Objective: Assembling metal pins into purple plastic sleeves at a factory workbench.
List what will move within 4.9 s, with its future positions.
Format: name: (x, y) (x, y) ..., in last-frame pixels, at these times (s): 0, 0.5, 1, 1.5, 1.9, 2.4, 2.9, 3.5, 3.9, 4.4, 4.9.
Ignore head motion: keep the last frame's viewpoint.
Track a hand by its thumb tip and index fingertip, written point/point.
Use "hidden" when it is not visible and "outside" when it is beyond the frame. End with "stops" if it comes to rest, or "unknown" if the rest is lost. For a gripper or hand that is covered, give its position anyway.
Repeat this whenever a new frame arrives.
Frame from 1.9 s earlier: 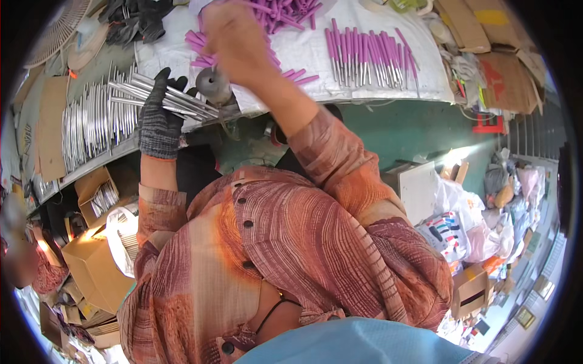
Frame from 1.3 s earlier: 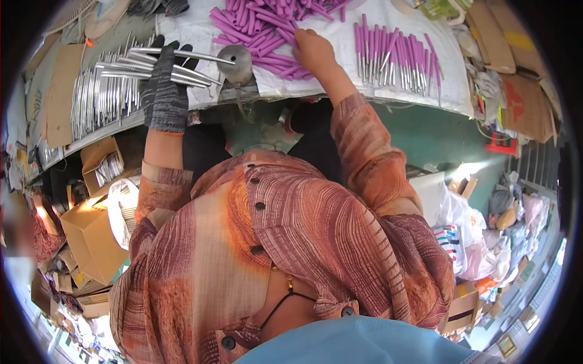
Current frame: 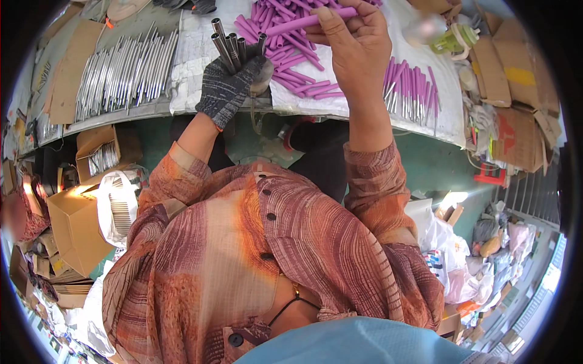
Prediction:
bundle of tapered metal pins: (231, 53) (232, 52) (192, 72) (178, 70) (175, 60) (231, 47) (221, 51) (186, 64) (188, 54) (227, 57) (226, 54)
purple plastic sleeve: (310, 22) (267, 22) hidden hidden hidden hidden hidden hidden hidden hidden hidden
purple plastic sleeve: hidden hidden hidden hidden (303, 46) (314, 15) (257, 37) (384, 28) hidden hidden hidden
purple plastic sleeve: hidden hidden hidden hidden hidden hidden hidden hidden (310, 57) (321, 40) (273, 19)
left hand: (260, 64)/(259, 51) (260, 65)/(258, 53) (209, 54)/(211, 49) (188, 54)/(187, 44) (200, 48)/(196, 34) (262, 58)/(258, 45) (250, 65)/(247, 56) (197, 46)/(212, 40) (212, 39)/(215, 30) (254, 58)/(256, 47) (257, 62)/(257, 49)
right hand: (330, 7)/(340, 1) (269, 17)/outside (249, 32)/(244, 44) (338, 56)/(344, 51) (310, 59)/(309, 43) (317, 19)/outside (261, 20)/(262, 16) (372, 16)/(376, 22) (317, 71)/(320, 65) (352, 41)/(364, 30) (282, 3)/(283, 0)

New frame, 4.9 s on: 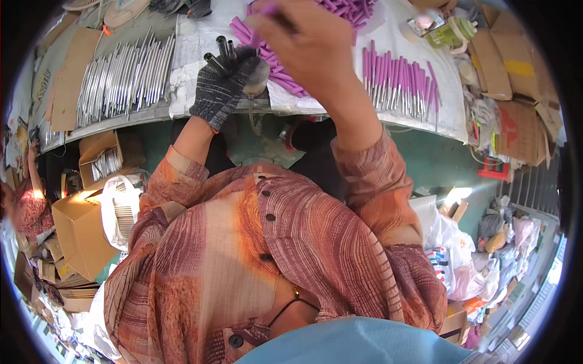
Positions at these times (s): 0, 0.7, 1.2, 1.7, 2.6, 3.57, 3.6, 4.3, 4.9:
bundle of tapered metal pins: (222, 56) (186, 74) (181, 59) (214, 40) (222, 60) (206, 65) (202, 70) (179, 68) (238, 48)
purple plastic sleeve: (262, 20) (317, 52) (341, 70) stops
purple plastic sleeve: hidden hidden (306, 48) (343, 52) (322, 37) (247, 24) (246, 23) hidden hidden
purple plastic sleeve: hidden hidden hidden hidden hidden hidden hidden (311, 87) (324, 38)
left hand: (253, 64)/(254, 50) (192, 55)/(213, 54) (186, 39)/(208, 36) (239, 43)/(227, 20) (238, 49)/(253, 50) (211, 49)/(228, 53) (205, 49)/(223, 52) (184, 52)/(197, 47) (248, 63)/(244, 48)
right hand: (272, 4)/(273, 1) outside (314, 59)/(311, 54) (341, 49)/(348, 38) (324, 33)/(349, 19) (248, 36)/(241, 46) (245, 38)/(240, 53) (324, 83)/(323, 70) (321, 41)/(337, 18)

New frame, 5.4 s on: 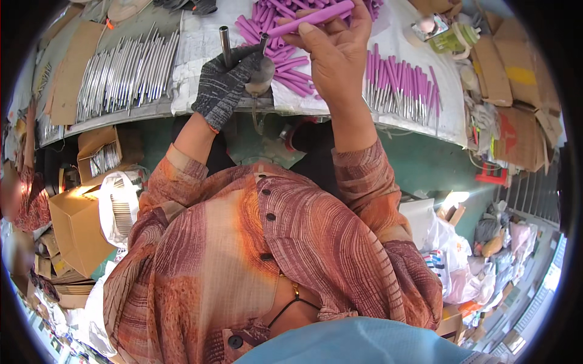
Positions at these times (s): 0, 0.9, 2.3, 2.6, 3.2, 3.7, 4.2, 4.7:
bundle of tapered metal pins: (228, 49) (201, 61) (262, 49) (259, 61) hidden hidden hidden hidden
large bundle of tapered metal pins: hidden hidden hidden hidden (140, 70) (146, 56) (133, 45) (173, 60)
purple plastic sleeve: hidden (328, 84) (299, 9) (261, 39) hidden hidden hidden hidden
purple plastic sleeve: (329, 94) (329, 94) (329, 94) (329, 94) (329, 94) (331, 94) (341, 72) (336, 76)
left hand: (258, 57)/(259, 48) (200, 52)/(204, 46) (256, 60)/(260, 47) (253, 64)/(249, 49) (165, 69)/(136, 49) (155, 59)/(147, 53) (145, 39)/(141, 38) (183, 43)/(178, 42)
right hand: (311, 22)/outside (384, 9)/(389, 10) (287, 17)/outside (267, 14)/(256, 26) (375, 5)/(360, 12) (339, 92)/(340, 84) (335, 82)/(341, 63) (328, 78)/(355, 58)

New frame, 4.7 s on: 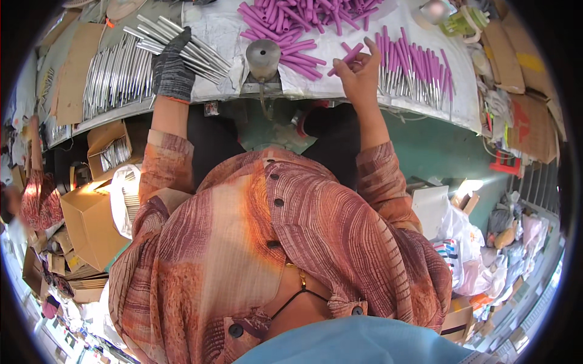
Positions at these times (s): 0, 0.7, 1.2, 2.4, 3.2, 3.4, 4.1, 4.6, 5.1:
large bundle of tapered metal pins: (179, 50) (225, 26) (242, 34) (200, 54) (187, 41) (202, 26) (239, 40) (240, 62) (224, 64)
purple plastic sleeve: (346, 59) (330, 29) outside hidden hidden hidden hidden hidden hidden
purple plastic sleeve: hidden hidden hidden hidden (344, 65) (341, 55) (319, 1) (265, 29) hidden
left hand: (188, 33)/(183, 32) (252, 32)/(240, 23) (265, 39)/(254, 28) (203, 39)/(207, 35) (205, 23)/(185, 19) (232, 22)/(210, 15) (262, 40)/(252, 23) (241, 45)/(254, 40) (213, 44)/(215, 40)
right hand: (338, 62)/(364, 41) (331, 23)/(344, 13) outside (358, 50)/(367, 44) (346, 66)/(350, 54) (338, 63)/(345, 48) outside (260, 4)/(250, 19) (391, 8)/(394, 9)

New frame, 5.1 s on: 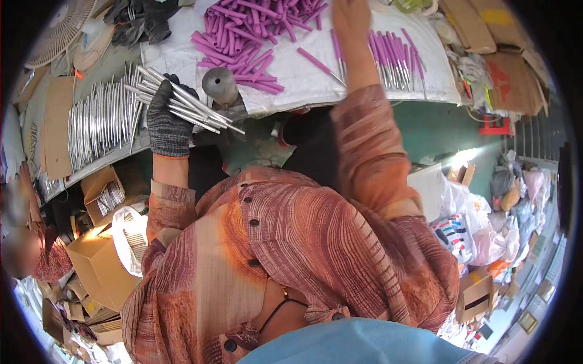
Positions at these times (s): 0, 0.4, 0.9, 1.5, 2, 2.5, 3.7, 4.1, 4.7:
large bundle of tapered metal pins: (182, 101) (159, 100) (157, 75) (186, 71) (163, 82) (159, 103) (153, 90) (183, 73) (186, 83)
purple plastic sleeve: hidden (255, 63) (276, 42) (220, 18) (208, 69) (349, 3) hidden hidden hidden
purple plastic sleeve: hidden hidden hidden hidden hidden hidden hidden (261, 43) (217, 23)
left hand: (167, 85)/(168, 80) (152, 81)/(156, 76) (185, 65)/(173, 56) (211, 73)/(200, 61) (181, 77)/(172, 71) (169, 79)/(163, 78) (159, 68)/(151, 72) (202, 70)/(189, 56) (211, 67)/(207, 63)
right hand: outside (261, 67)/(269, 54) (280, 36)/(280, 33) (214, 25)/outside (192, 49)/(193, 62) (342, 17)/(352, 11) (255, 60)/(256, 54) (259, 57)/(261, 34) (211, 34)/outside

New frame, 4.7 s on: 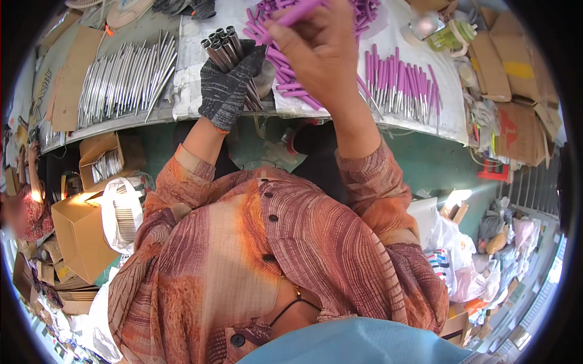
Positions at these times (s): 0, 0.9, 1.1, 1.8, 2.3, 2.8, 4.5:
large bundle of tapered metal pins: (231, 64) (214, 80) (206, 81) (226, 51) (235, 64) (220, 80) (234, 66)
purple plastic sleeve: (293, 15) (404, 48) hidden hidden hidden hidden hidden
purple plastic sleeve: hidden hidden hidden (321, 30) (289, 12) hidden hidden
left hand: (262, 55)/(257, 50) (206, 58)/(210, 54) (198, 61)/(199, 55) (247, 51)/(242, 41) (258, 60)/(257, 48) (216, 54)/(222, 52) (260, 59)/(255, 50)
right hand: (285, 23)/outside (394, 45)/(401, 47) (375, 68)/(385, 61) (316, 29)/(345, 9) (274, 25)/outside (253, 39)/(244, 50) (302, 15)/outside

